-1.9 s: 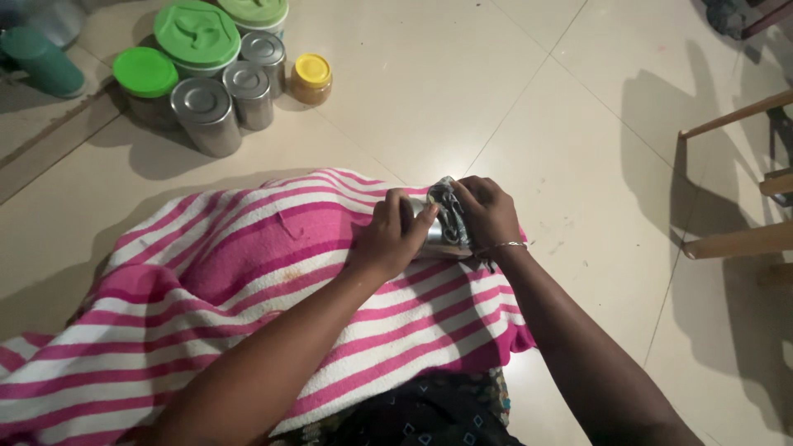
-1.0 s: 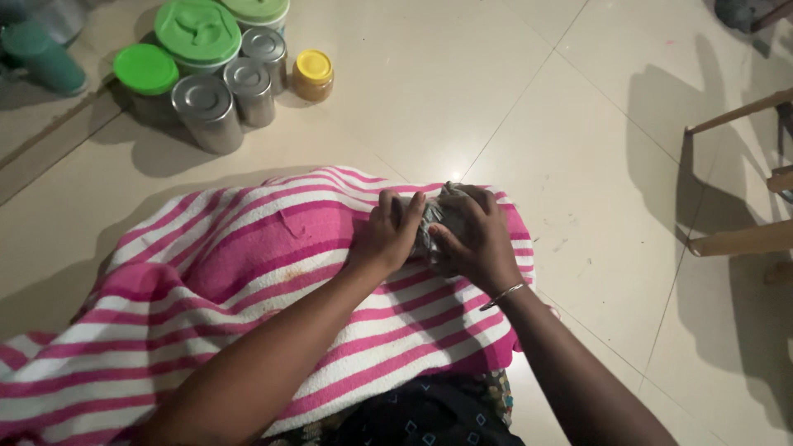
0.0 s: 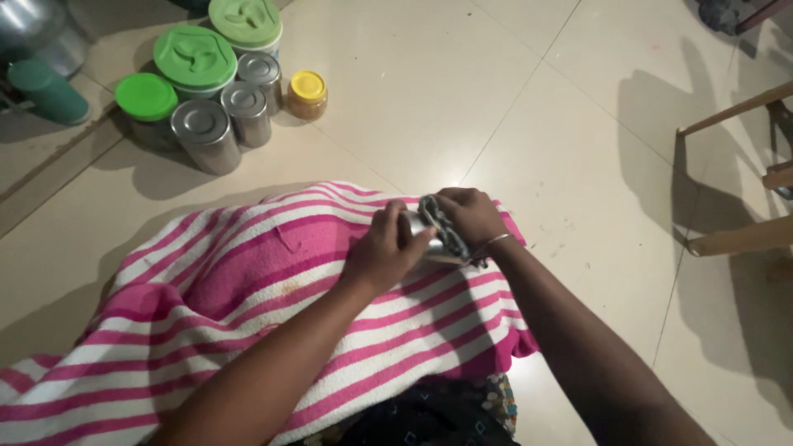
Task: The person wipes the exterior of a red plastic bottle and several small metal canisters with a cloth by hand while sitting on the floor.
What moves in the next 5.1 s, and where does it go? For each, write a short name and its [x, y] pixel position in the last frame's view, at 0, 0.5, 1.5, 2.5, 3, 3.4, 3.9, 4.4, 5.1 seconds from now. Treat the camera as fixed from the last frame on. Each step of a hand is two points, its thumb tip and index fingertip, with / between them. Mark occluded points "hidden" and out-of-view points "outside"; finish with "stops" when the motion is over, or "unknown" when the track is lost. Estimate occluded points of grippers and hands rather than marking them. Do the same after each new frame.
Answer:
small steel canister: [434, 238] [423, 226] [406, 201] [413, 250] [411, 234] [413, 209] [412, 214] [414, 238] [425, 242]
grey patterned wiping cloth: [445, 228] [446, 230] [482, 254] [439, 265] [454, 243] [458, 275] [467, 225] [430, 237] [434, 244]
left hand: [427, 231]/[401, 214] [395, 212]/[395, 192] [361, 181]/[394, 185] [399, 217]/[430, 237] [377, 210]/[393, 205] [389, 207]/[381, 184] [392, 202]/[380, 192] [401, 222]/[399, 209] [413, 218]/[400, 229]
right hand: [434, 197]/[431, 203] [444, 262]/[436, 225] [507, 212]/[485, 208] [417, 299]/[419, 273] [424, 272]/[433, 201] [438, 245]/[430, 242] [433, 266]/[463, 195] [426, 204]/[423, 203] [423, 274]/[425, 229]

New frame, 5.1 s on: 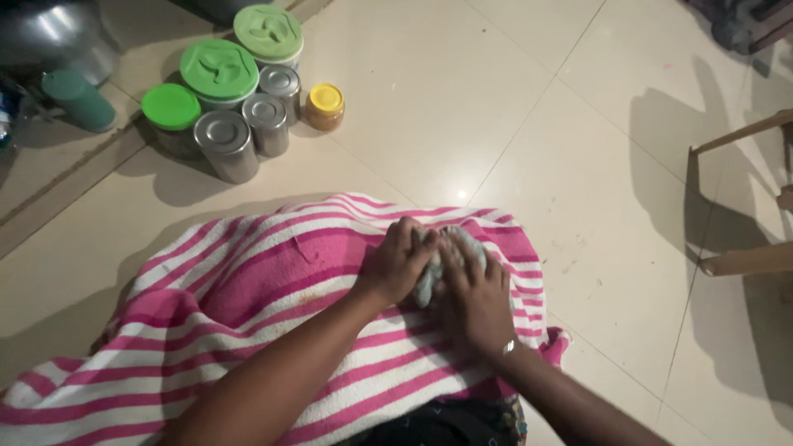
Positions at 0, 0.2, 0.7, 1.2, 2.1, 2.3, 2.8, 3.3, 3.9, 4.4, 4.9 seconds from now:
small steel canister: [440, 255] [443, 257] [456, 251] [461, 260] [455, 255] [453, 254] [475, 271] [464, 265] [462, 266] [461, 272] [451, 253]
grey patterned wiping cloth: [450, 258] [447, 256] [526, 226] [476, 249] [479, 239] [476, 248] [480, 258] [462, 256] [494, 261] [466, 252] [485, 244]
left hand: [429, 231]/[415, 241] [457, 260]/[437, 226] [444, 240]/[427, 212] [466, 295]/[443, 213] [451, 289]/[433, 207] [449, 286]/[428, 222] [464, 312]/[470, 245] [453, 295]/[446, 229] [465, 307]/[443, 226] [439, 312]/[448, 234] [457, 289]/[425, 230]
right hand: [438, 287]/[442, 242] [456, 240]/[446, 224] [529, 215]/[523, 213] [479, 242]/[479, 222] [458, 260]/[457, 238] [458, 273]/[453, 239] [478, 239]/[471, 233] [473, 244]/[465, 226] [487, 278]/[487, 247] [464, 234]/[466, 228] [479, 257]/[477, 235]

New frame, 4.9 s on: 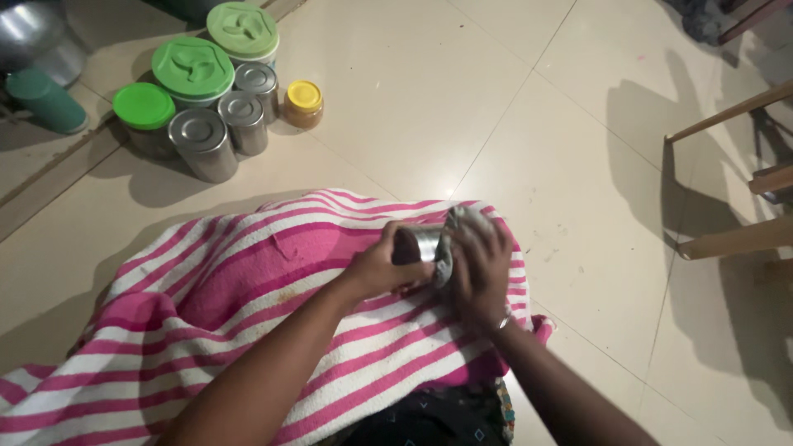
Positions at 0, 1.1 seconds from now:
small steel canister: [429, 248] [434, 263]
grey patterned wiping cloth: [461, 238] [451, 251]
left hand: [435, 283]/[404, 226] [416, 296]/[420, 219]
right hand: [456, 251]/[453, 229] [443, 237]/[453, 224]

